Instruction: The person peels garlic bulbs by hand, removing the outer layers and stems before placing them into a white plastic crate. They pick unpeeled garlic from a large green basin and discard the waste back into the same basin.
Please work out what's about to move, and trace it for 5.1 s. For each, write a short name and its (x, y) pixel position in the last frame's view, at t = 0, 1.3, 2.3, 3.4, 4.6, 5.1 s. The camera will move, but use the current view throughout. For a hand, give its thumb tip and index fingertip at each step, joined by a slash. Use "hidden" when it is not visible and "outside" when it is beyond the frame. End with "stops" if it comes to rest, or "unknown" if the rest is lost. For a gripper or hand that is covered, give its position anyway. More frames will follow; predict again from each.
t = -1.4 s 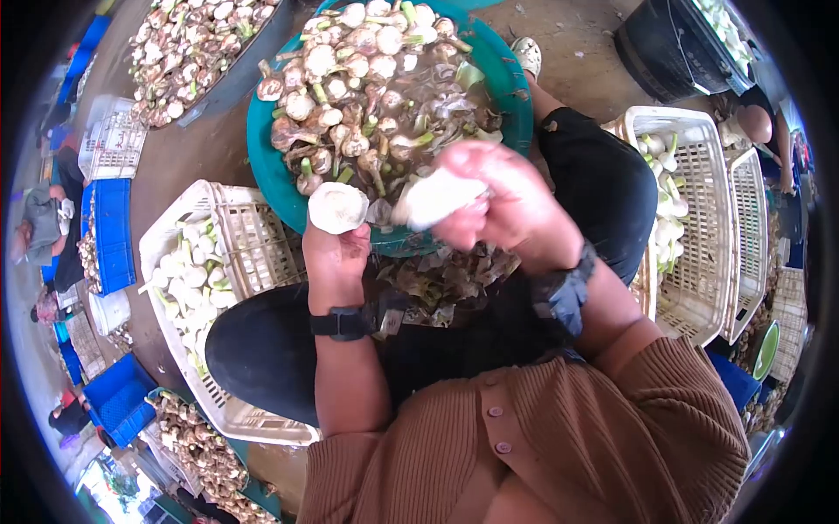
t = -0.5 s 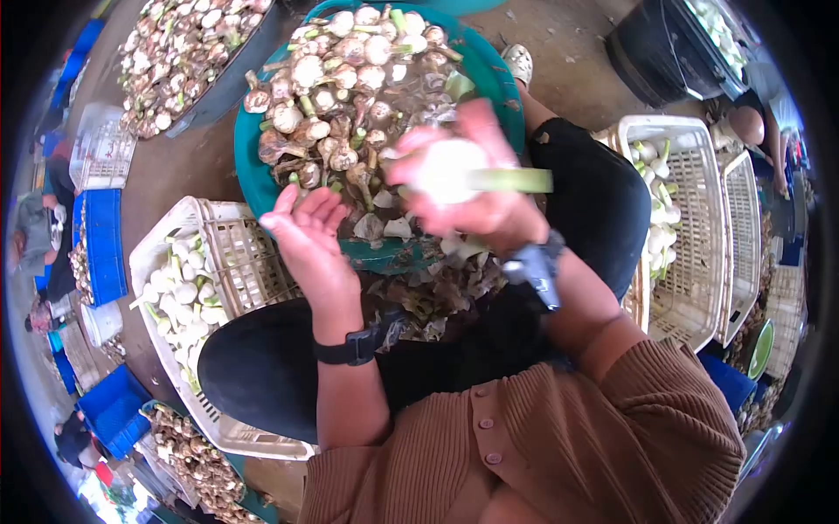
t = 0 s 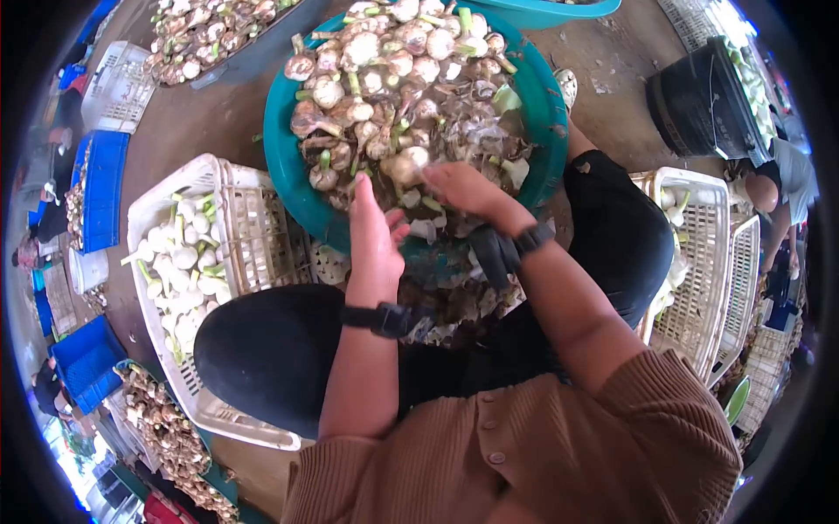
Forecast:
garlic bulb: (410, 165) (438, 199) (355, 203) hidden hidden hidden
left hand: (360, 176)/(377, 195) (434, 219)/(436, 190) (334, 199)/(351, 192) (356, 170)/(363, 181) (420, 208)/(418, 209) (402, 217)/(403, 192)
right hand: (427, 182)/(431, 190) (476, 179)/(454, 182) (465, 217)/(502, 199) (404, 145)/(409, 145) (429, 207)/(431, 212) (467, 185)/(445, 177)

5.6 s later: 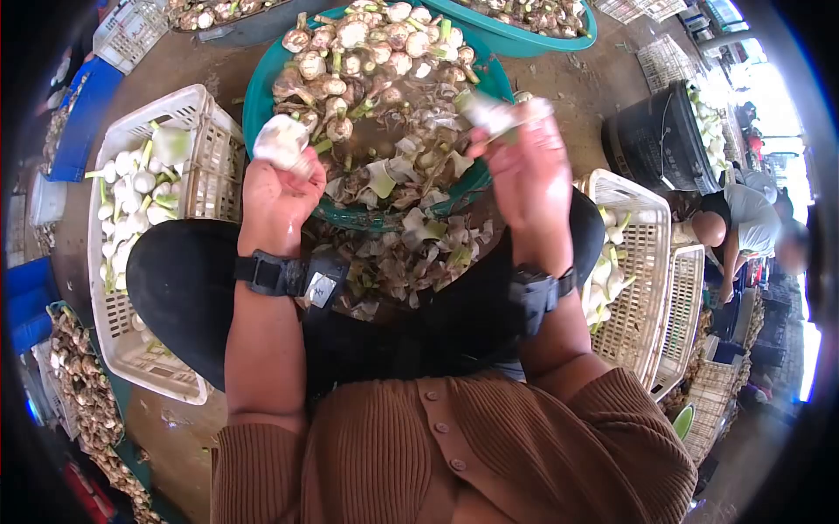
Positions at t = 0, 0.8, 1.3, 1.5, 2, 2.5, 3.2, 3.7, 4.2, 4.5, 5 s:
garlic bulb: (281, 141) (303, 136) hidden hidden hidden hidden hidden hidden hidden hidden hidden
small garlic bulb: hidden hidden hidden hidden (355, 156) (366, 158) (316, 126) (268, 139) hidden hidden hidden
garlic bulb with pale stem: hidden hidden hidden hidden hidden hidden hidden hidden hidden (335, 128) (370, 130)
left hand: (272, 139)/(288, 131) (284, 127)/(299, 128) (275, 113)/(293, 120) (327, 112)/(332, 118) (347, 131)/(352, 136) (361, 129)/(371, 138) (291, 122)/(315, 121) (244, 132)/(256, 130) (294, 114)/(301, 124) (330, 127)/(317, 127) (355, 139)/(346, 130)
right hand: (521, 118)/(498, 109) (374, 173)/(379, 143) (434, 58)/(409, 66) (392, 105)/(396, 104) (357, 163)/(359, 167) (379, 153)/(376, 164) (483, 126)/(458, 127) (362, 142)/(358, 135) (391, 116)/(394, 104) (361, 142)/(354, 128) (377, 148)/(380, 157)

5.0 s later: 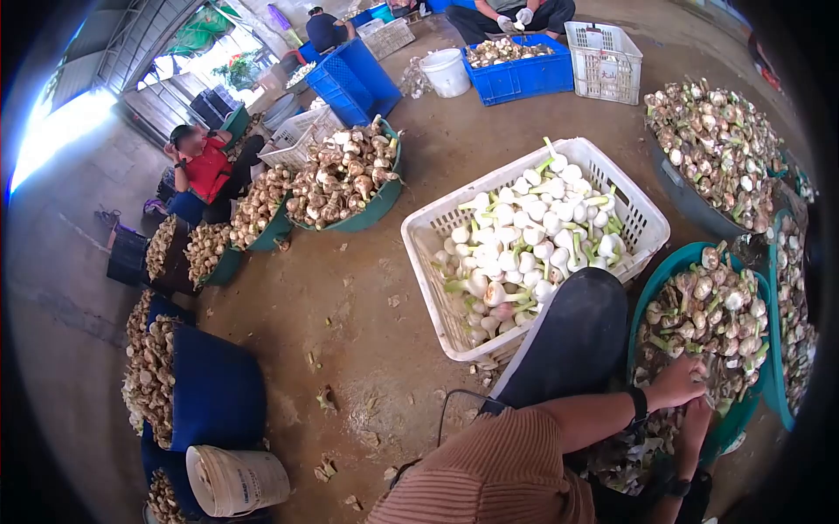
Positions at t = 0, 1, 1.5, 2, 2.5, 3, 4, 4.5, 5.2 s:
garlic bulb with pale stem: (704, 385) (724, 393) (712, 360) (708, 393) (706, 386) (688, 374) (703, 395) (690, 377) hidden
left hand: (700, 384)/(699, 371) (712, 395)/(717, 390) (710, 343)/(710, 350) (716, 372)/(711, 373) (714, 352)/(709, 362) (692, 354)/(695, 364) (705, 363)/(705, 372) (700, 340)/(697, 355) (702, 338)/(696, 340)
right hand: (694, 396)/(687, 400) (719, 406)/(719, 392) (709, 439)/(710, 434) (705, 415)/(708, 407) (720, 389)/(700, 402) (724, 441)/(706, 452) (723, 395)/(707, 393) (720, 420)/(710, 417) (662, 363)/(665, 361)

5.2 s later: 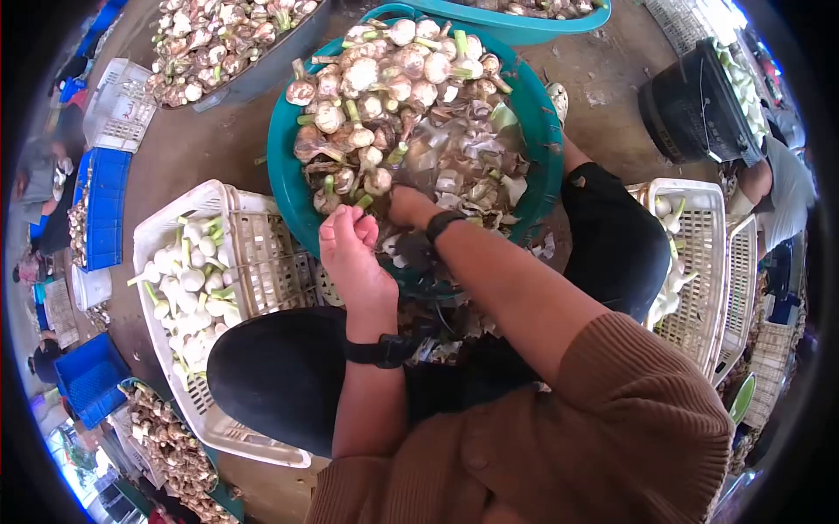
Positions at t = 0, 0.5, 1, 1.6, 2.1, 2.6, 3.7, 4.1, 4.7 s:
garlic bulb: hidden (402, 229) (405, 240) (418, 255) (435, 230) (434, 233) hidden hidden hidden
garlic bulb: hidden hidden hidden hidden hidden hidden (385, 213) (421, 247) (448, 231)
left hand: (340, 209)/(347, 208) (395, 201)/(400, 211) (390, 217)/(407, 212) (392, 212)/(418, 209) (410, 237)/(413, 222) (383, 233)/(414, 217) (360, 201)/(375, 204) (418, 227)/(427, 225) (451, 260)/(463, 231)
right hand: (390, 208)/(394, 198) (420, 246)/(431, 247) (428, 255)/(438, 255) (441, 242)/(439, 253) (476, 228)/(463, 234) (485, 217)/(475, 194) (414, 207)/(410, 209) (438, 257)/(442, 258) (458, 220)/(452, 224)

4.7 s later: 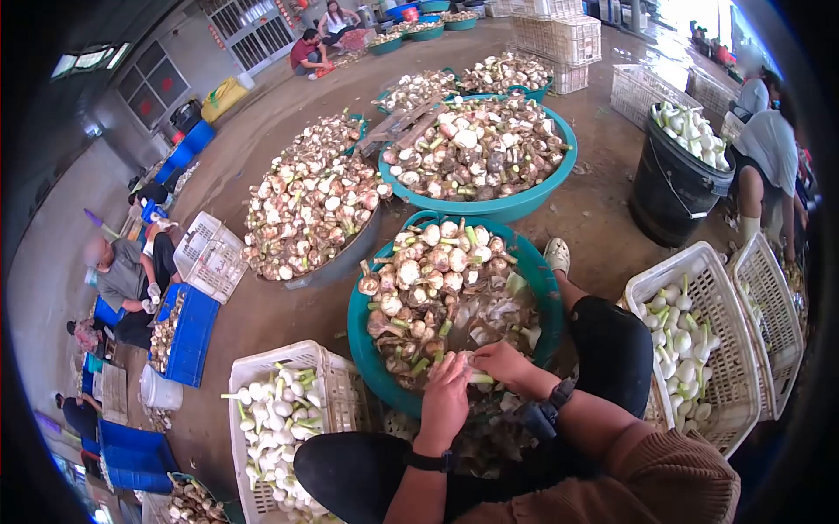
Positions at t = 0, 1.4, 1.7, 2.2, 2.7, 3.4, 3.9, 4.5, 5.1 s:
garlic bulb: (464, 365) (436, 363) hidden hidden hidden hidden hidden hidden hidden
small garlic bulb: hidden hidden hidden (442, 370) (444, 368) (421, 374) (417, 377) (428, 370) (407, 379)
left hand: (466, 382)/(470, 362) (411, 366)/(422, 363) (302, 407)/(322, 389) (427, 351)/(439, 363) (428, 353)/(443, 357) (400, 367)/(417, 367) (403, 370)/(414, 370) (409, 367)/(417, 377) (375, 384)/(394, 379)
right hand: (471, 359)/(470, 364) (447, 359)/(453, 360) (462, 341)/(471, 333) (452, 378)/(458, 376) (455, 368)/(453, 378) (513, 324)/(500, 324) (461, 338)/(474, 355) (465, 367)/(469, 369) (471, 363)/(473, 361)

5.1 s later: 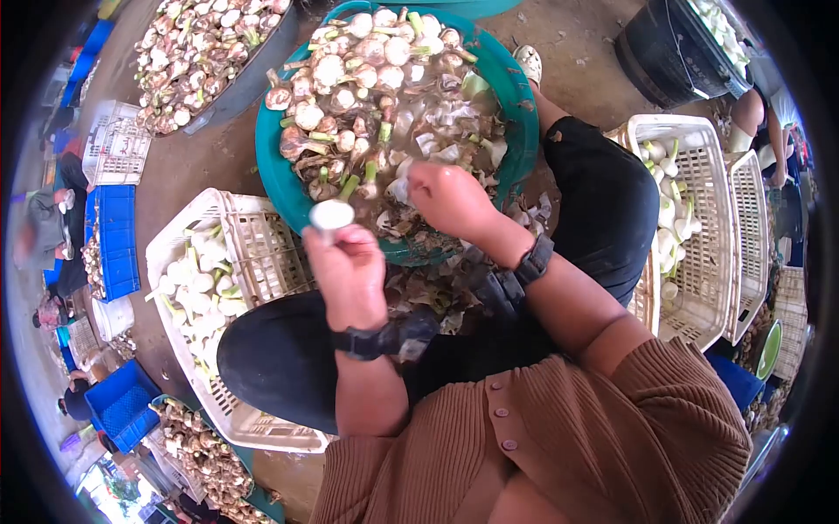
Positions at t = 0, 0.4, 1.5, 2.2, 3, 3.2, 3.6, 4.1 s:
garlic bulb: hidden hidden (416, 176) (391, 173) hidden hidden hidden hidden
garlic bulb with thick green stem: hidden hidden hidden hidden (396, 213) (389, 217) (394, 211) (401, 183)
left hand: (288, 233)/(314, 220) (293, 216)/(306, 220) (401, 201)/(395, 179) (343, 184)/(371, 170) (385, 189)/(392, 190) (373, 198)/(381, 191) (374, 201)/(387, 184) (380, 198)/(383, 183)
right hand: (422, 185)/(425, 183) (376, 189)/(383, 182) (432, 166)/(415, 176) (398, 163)/(404, 165) (412, 226)/(425, 229) (413, 226)/(419, 240) (419, 209)/(420, 225) (439, 174)/(429, 183)

